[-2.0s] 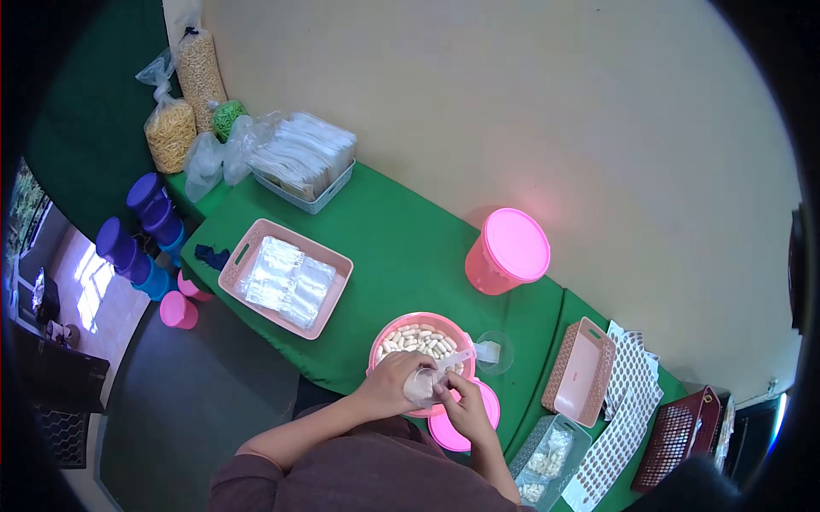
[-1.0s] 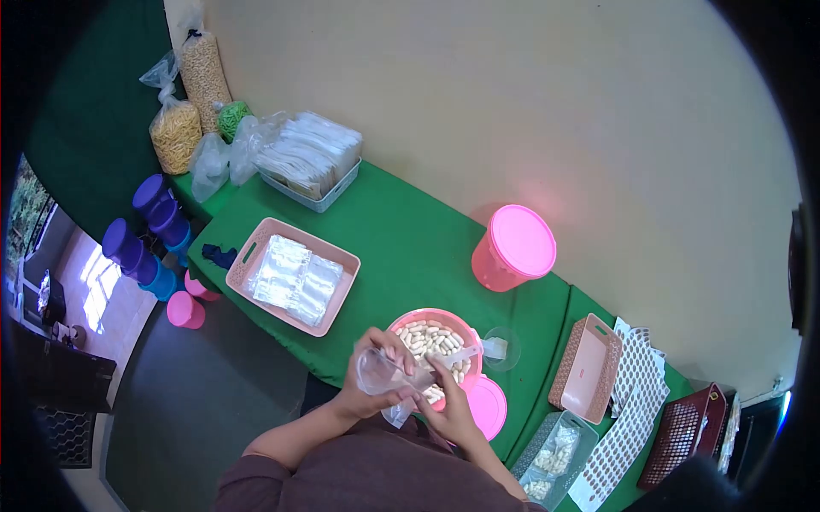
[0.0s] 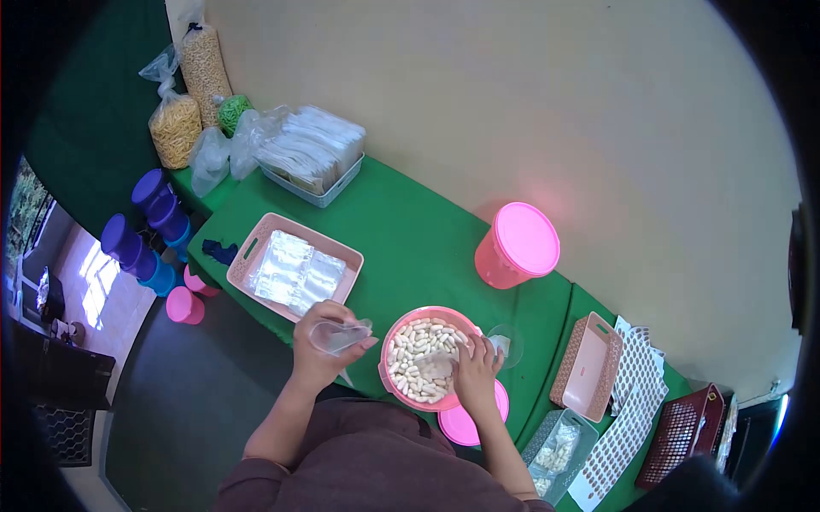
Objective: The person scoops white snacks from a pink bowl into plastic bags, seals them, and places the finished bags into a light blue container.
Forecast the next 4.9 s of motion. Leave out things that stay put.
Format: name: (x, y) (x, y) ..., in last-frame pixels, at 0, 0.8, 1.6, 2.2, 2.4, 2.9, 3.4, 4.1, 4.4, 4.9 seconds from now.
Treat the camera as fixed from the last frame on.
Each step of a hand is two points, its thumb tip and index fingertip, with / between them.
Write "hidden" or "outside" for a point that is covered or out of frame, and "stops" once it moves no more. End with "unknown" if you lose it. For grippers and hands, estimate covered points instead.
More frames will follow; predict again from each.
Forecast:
translucent plastic scoop: (443, 362) (424, 360) (441, 363) (495, 350) (456, 350) (438, 359) (479, 376) (453, 355) (446, 350) (446, 350)
clear plastic zip bag: (338, 342) (371, 337) (365, 347) (404, 353) (364, 346) (360, 338) (412, 365) (417, 365) (431, 378) (424, 392)
left hand: (367, 343)/(341, 321) (391, 343)/(377, 316) (413, 370)/(426, 340) (432, 367)/(417, 329) (380, 333)/(367, 301) (382, 340)/(373, 307) (430, 383)/(429, 345) (415, 348)/(416, 339) (434, 360)/(430, 357) (427, 356)/(436, 358)
right hand: (456, 361)/(461, 352) (430, 360)/(430, 362) (459, 362)/(464, 358) (538, 358)/(538, 345) (486, 339)/(483, 333) (469, 340)/(460, 339) (495, 396)/(513, 372) (452, 366)/(459, 344) (451, 360)/(451, 352) (464, 367)/(453, 366)

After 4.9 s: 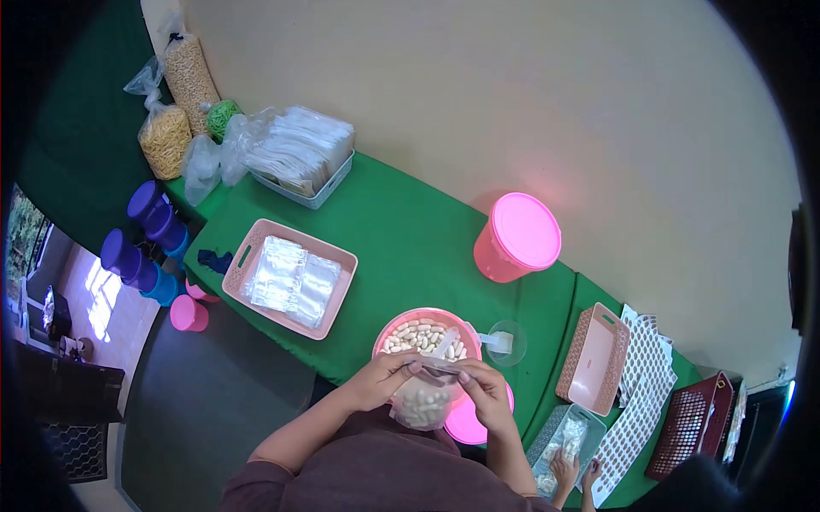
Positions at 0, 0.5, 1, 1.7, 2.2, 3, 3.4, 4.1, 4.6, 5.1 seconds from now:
translucent plastic scoop: (443, 346) (443, 346) (443, 346) (443, 346) (443, 346) (443, 346) (443, 346) (443, 346) (433, 375) (444, 361)
clear plastic zip bag: (424, 394) (561, 365) (566, 445) stops
clear plastic zip bag: hidden hidden (318, 281) (445, 355) (413, 368) (429, 367) (423, 366) (396, 366) (365, 355) (292, 326)
left hand: (420, 365)/(431, 365) (337, 298)/(334, 285) (316, 305)/(320, 301) (410, 366)/(413, 347) (418, 376)/(417, 357) (424, 393)/(434, 364) (414, 380)/(418, 365) (405, 381)/(398, 348) (382, 375)/(375, 343) (301, 328)/(302, 302)
right hand: (459, 375)/(448, 373) (601, 373)/(596, 364) (622, 429)/(625, 431) (464, 360)/(461, 344) (469, 368)/(467, 368) (425, 385)/(432, 392) (430, 386)/(441, 378) (435, 365)/(419, 360) (437, 355)/(449, 332) (447, 363)/(461, 357)

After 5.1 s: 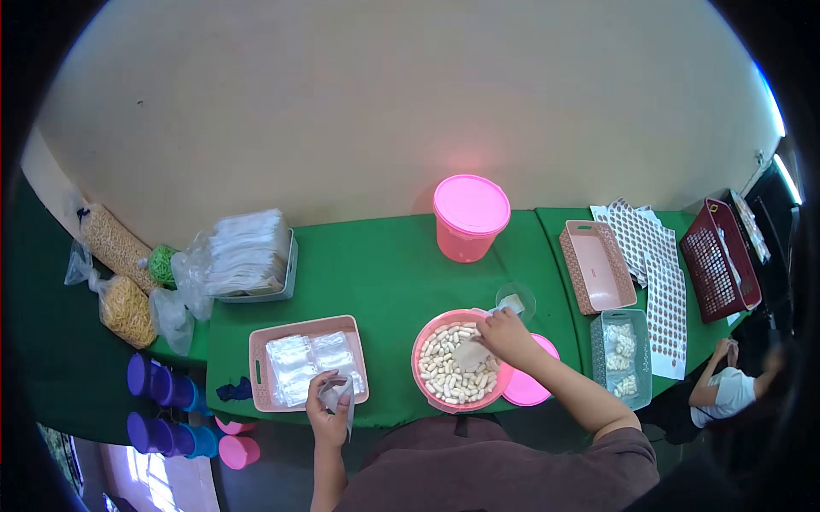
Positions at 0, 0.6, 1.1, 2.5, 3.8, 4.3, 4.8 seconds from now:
translucent plastic scoop: (474, 351) (452, 363) (461, 362) (468, 367) (489, 348) (471, 371) (471, 371)
clear plastic zip bag: (338, 399) (385, 366) (413, 350) (402, 354) (422, 364) (458, 378) (444, 367)
left hand: (347, 396)/(333, 376) (401, 376)/(387, 352) (419, 370)/(410, 335) (389, 349)/(381, 313) (414, 363)/(400, 328) (434, 362)/(445, 339) (434, 356)/(436, 347)
right hand: (477, 350)/(485, 338) (442, 361)/(450, 360) (479, 343)/(483, 343) (484, 350)/(480, 345) (510, 332)/(512, 323) (460, 359)/(459, 351) (460, 350)/(460, 351)

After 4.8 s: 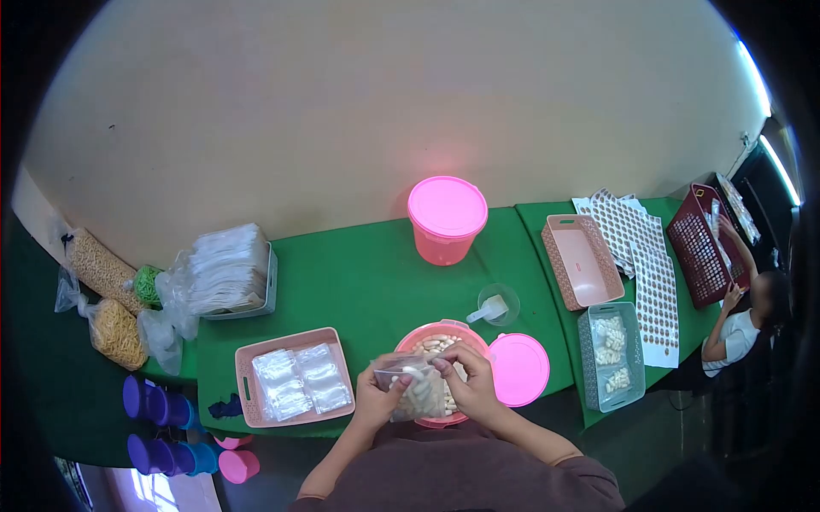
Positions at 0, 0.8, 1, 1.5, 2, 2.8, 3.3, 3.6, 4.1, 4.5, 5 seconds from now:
clear plastic zip bag: (414, 388) (437, 379) (586, 309) (592, 368) (579, 374) stops
clear plastic zip bag: hidden hidden hidden hidden (317, 360) (395, 387) (376, 382) (384, 375) (404, 388) (382, 398) (363, 395)
left hand: (410, 371)/(412, 361) (386, 364)/(402, 353) (330, 361)/(315, 348) (334, 385)/(291, 362) (320, 373)/(310, 366) (392, 386)/(385, 369) (382, 385)/(371, 376) (406, 395)/(406, 384) (417, 395)/(410, 377) (405, 402)/(381, 381) (350, 389)/(324, 373)
right hand: (435, 365)/(436, 364) (479, 352)/(472, 354) (619, 322)/(622, 311) (595, 326)/(606, 316) (584, 311)/(592, 299) (427, 384)/(421, 380) (419, 387)/(419, 381) (413, 392)/(419, 380) (419, 385)/(428, 379) (406, 424)/(407, 351) (412, 417)/(404, 381)

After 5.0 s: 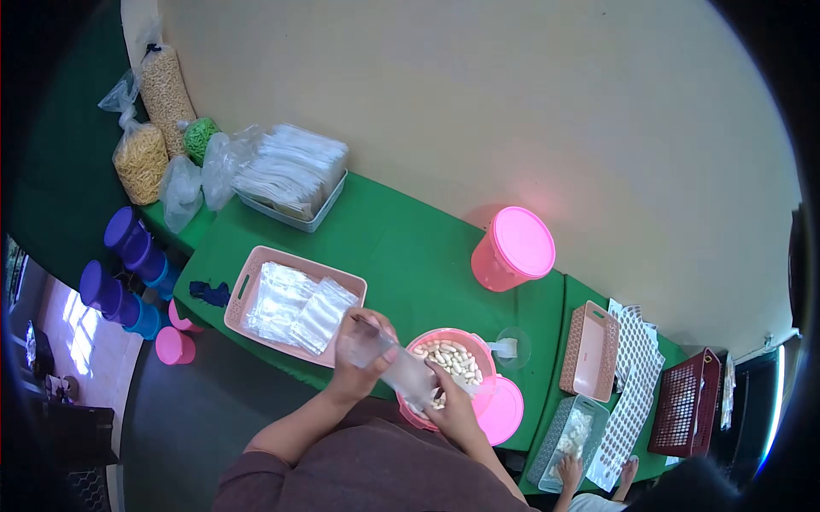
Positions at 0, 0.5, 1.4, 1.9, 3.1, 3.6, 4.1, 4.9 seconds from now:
translucent plastic scoop: hidden (452, 383) (454, 379) (472, 387) (449, 380) (443, 381) (443, 375) (468, 367)
clear plastic zip bag: (391, 362) (357, 339) (371, 350) (396, 368) (391, 348) (382, 349) (396, 350) (407, 357)
left hand: (398, 352)/(377, 323) (375, 334)/(349, 304) (409, 372)/(419, 342) (443, 402)/(465, 369) (395, 331)/(398, 288) (404, 342)/(413, 306) (422, 360)/(431, 327) (418, 375)/(430, 337)
right hand: (413, 405)/(425, 369) (469, 393)/(472, 386) (474, 381)/(474, 383) (498, 389)/(507, 366) (472, 373)/(467, 370) (490, 367)/(479, 363) (475, 365)/(472, 360) (527, 356)/(517, 350)

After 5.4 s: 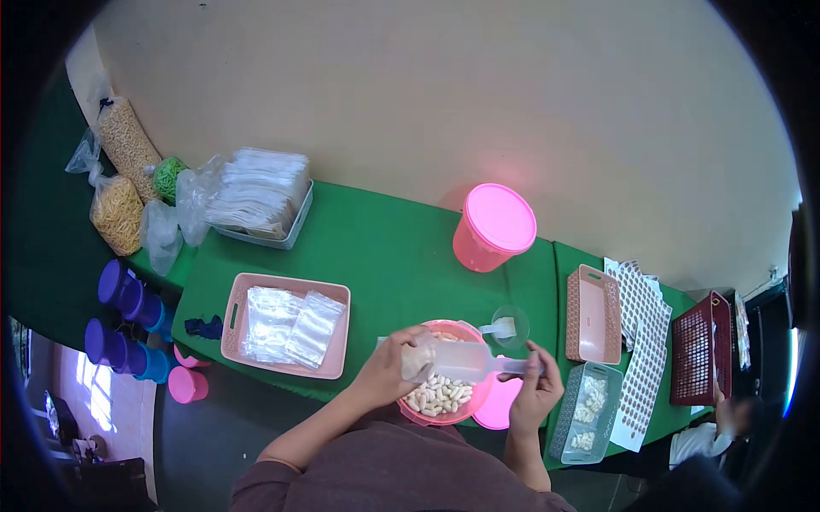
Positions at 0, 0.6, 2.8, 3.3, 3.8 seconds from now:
clear plastic zip bag: (413, 358) (428, 367) (618, 421) stops
left hand: (429, 368)/(415, 345) (419, 355)/(421, 344) unknown
right hand: (526, 357)/(522, 343) (460, 369)/(466, 346) unknown

